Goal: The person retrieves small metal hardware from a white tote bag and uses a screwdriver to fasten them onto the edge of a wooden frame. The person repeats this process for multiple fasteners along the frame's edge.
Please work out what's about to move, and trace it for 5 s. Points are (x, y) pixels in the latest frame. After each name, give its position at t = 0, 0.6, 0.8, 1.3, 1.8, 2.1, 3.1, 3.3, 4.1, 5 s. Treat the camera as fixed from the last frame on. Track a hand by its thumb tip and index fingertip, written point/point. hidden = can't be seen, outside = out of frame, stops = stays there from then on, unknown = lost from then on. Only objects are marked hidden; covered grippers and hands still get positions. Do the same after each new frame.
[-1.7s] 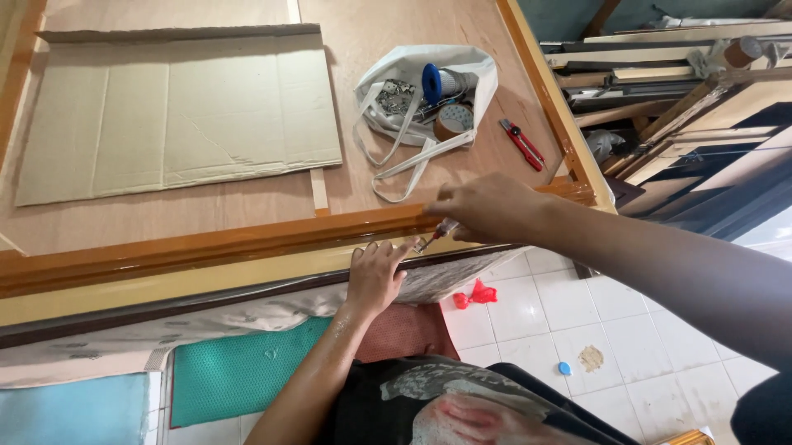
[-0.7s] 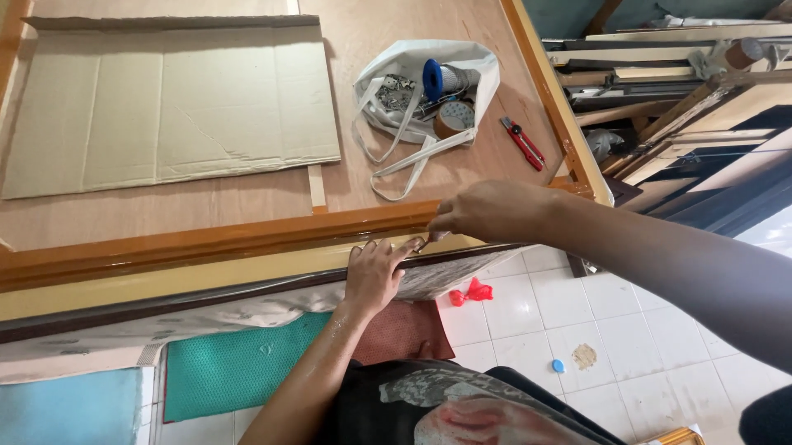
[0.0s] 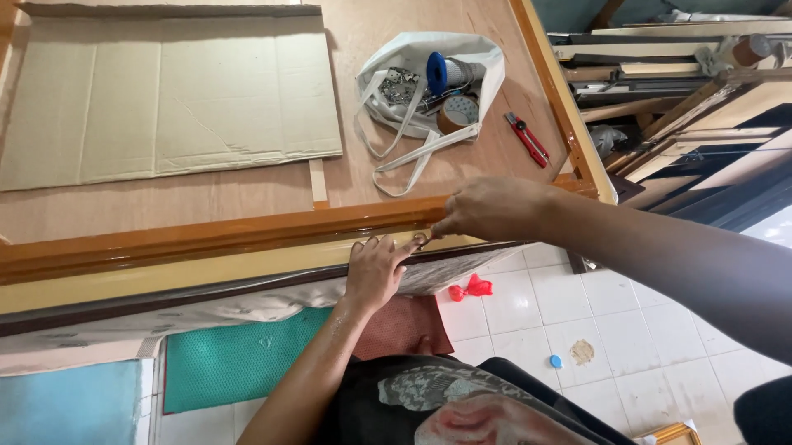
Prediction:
screwdriver with clear and red handle: (431, 237) (433, 241) (433, 234) (430, 237) (445, 227) (430, 238) (447, 225) (450, 225) (447, 227) (437, 235)
right hand: (459, 231)/(451, 234) (461, 236)/(450, 246) (429, 230)/(436, 235) (450, 226)/(448, 237) (465, 229)/(446, 205) (453, 235)/(442, 239) (447, 208)/(459, 221) (472, 237)/(444, 200) (481, 231)/(445, 220) (464, 233)/(451, 239)

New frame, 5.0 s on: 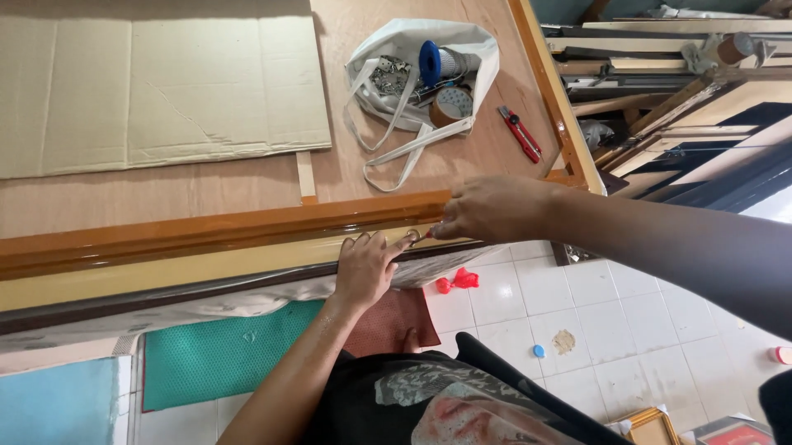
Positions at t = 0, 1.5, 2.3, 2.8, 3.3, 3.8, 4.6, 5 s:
right hand: (458, 232)/(444, 238) (440, 224)/(422, 222) (440, 217)/(435, 219) (454, 227)/(438, 228) (476, 220)/(439, 219) (445, 223)/(443, 214) (445, 227)/(452, 197) (443, 235)/(436, 224)

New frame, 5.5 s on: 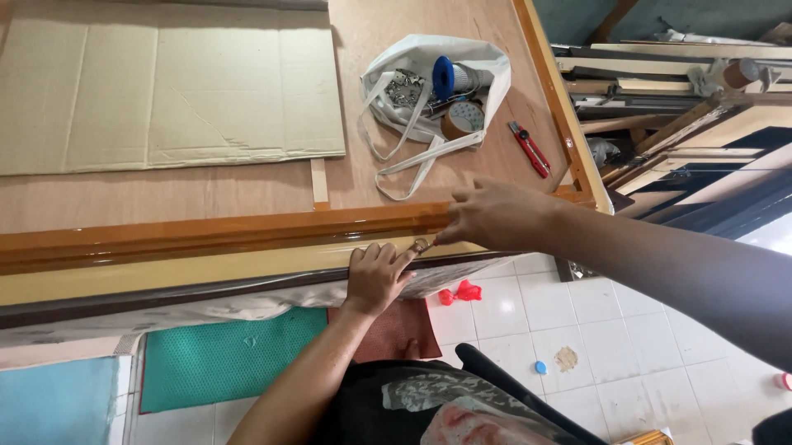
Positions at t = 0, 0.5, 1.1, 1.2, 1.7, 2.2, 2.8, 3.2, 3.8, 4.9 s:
screwdriver with clear and red handle: (438, 240) (451, 238) (448, 239) (450, 237) (451, 246) (500, 290) (530, 220) (491, 256) (509, 249) (469, 273)
left hand: (411, 274)/(411, 255) (418, 264)/(409, 257) (419, 262)/(413, 253) (418, 263)/(414, 252) (420, 269)/(416, 255) (389, 268)/(403, 248) (413, 273)/(424, 266) (469, 268)/(457, 263) (495, 279)/(486, 290) (418, 260)/(415, 258)
right hand: (466, 236)/(443, 242) (462, 244)/(457, 225) (453, 240)/(444, 236) (460, 237)/(448, 214) (460, 251)/(445, 247) (488, 317)/(480, 291) (498, 245)/(505, 219) (464, 266)/(463, 235) (513, 232)/(478, 222) (469, 297)/(456, 282)

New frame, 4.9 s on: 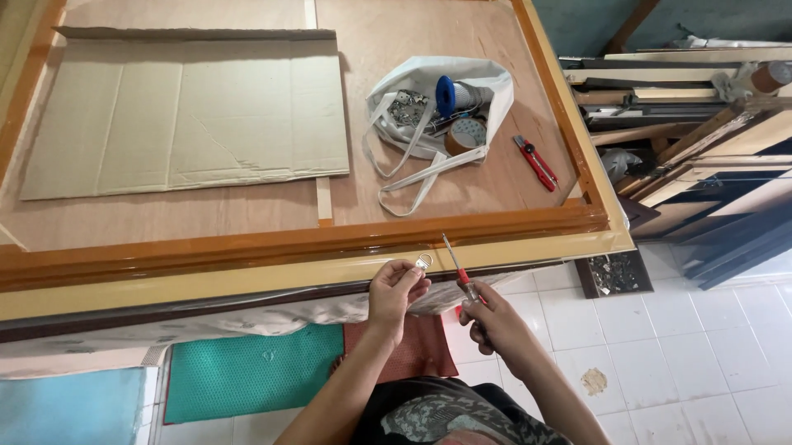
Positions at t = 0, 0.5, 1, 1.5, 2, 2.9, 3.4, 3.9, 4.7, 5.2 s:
screwdriver with clear and red handle: (467, 283) (458, 304) (454, 308) (416, 254) (439, 224) (460, 115) (459, 131) (462, 124) (394, 236) (412, 299)
small metal screw: hidden hidden hidden hidden hidden hidden hidden (417, 73) (367, 185) (388, 251)
left hand: (419, 271)/(415, 269) (414, 255)/(423, 250) (412, 255)/(419, 252) (368, 250)/(373, 250) (381, 232)/(377, 233) (414, 100)/(425, 106) (411, 105)/(420, 106) (420, 79)/(419, 72) (362, 183)/(372, 180) (388, 244)/(393, 253)
right hand: (466, 308)/(455, 292) (458, 326)/(454, 309) (457, 332)/(447, 312) (417, 259)/(402, 262) (436, 233)/(426, 229) (458, 124)/(447, 123) (460, 136)/(450, 139) (462, 131)/(452, 132) (392, 248)/(388, 248) (417, 310)/(412, 310)

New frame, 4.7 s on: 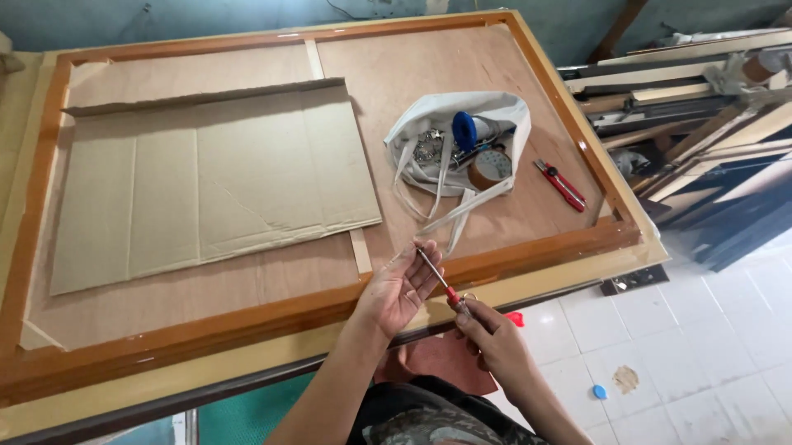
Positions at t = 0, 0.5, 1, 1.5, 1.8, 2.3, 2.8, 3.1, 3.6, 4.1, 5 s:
screwdriver with clear and red handle: (455, 302) (485, 366) (520, 336) (504, 316) (494, 310) (475, 296) (490, 311) (492, 307) (490, 308) (492, 309) (497, 305)
small metal screw: (418, 250) (447, 313) (472, 307) (473, 306) (470, 303) hidden hidden hidden hidden hidden hidden
left hand: (413, 249)/(422, 243) (446, 306)/(453, 315) (473, 303)/(475, 302) (476, 305)/(473, 300) (473, 303)/(472, 299) (483, 318)/(479, 316) (467, 372)/(474, 342) (472, 380)/(473, 348) (467, 373)/(465, 344) stops
right hand: (458, 316)/(451, 313) (495, 380)/(484, 376) (542, 359)/(532, 334) (530, 326)/(509, 314) (519, 318)/(499, 312) (480, 293)/(491, 287) (522, 308)/(496, 309) (492, 308)/(522, 295) (493, 313)/(484, 290) (515, 312)/(500, 314) (494, 296)/(518, 310)

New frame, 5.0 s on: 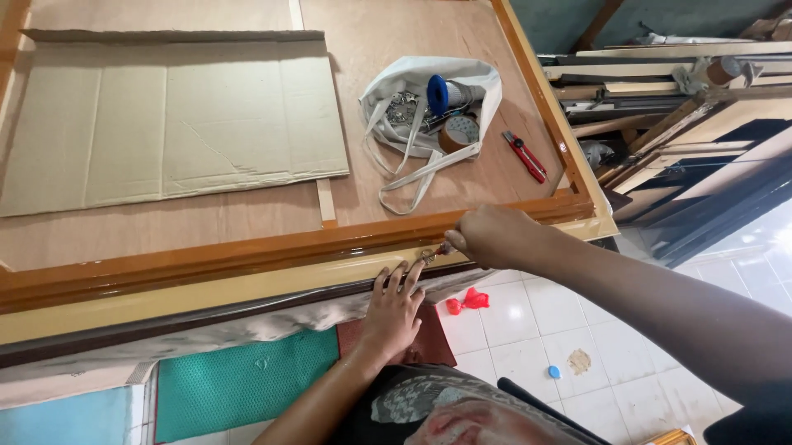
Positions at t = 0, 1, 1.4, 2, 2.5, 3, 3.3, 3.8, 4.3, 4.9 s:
right hand: (443, 237)/(465, 253) (471, 248)/(453, 256) (436, 241)/(466, 239) (445, 236)/(465, 244) (445, 236)/(458, 252) (449, 253)/(447, 250) (444, 242)/(460, 231) (443, 238)/(457, 249) (444, 247)/(445, 247) (456, 257)/(450, 263)

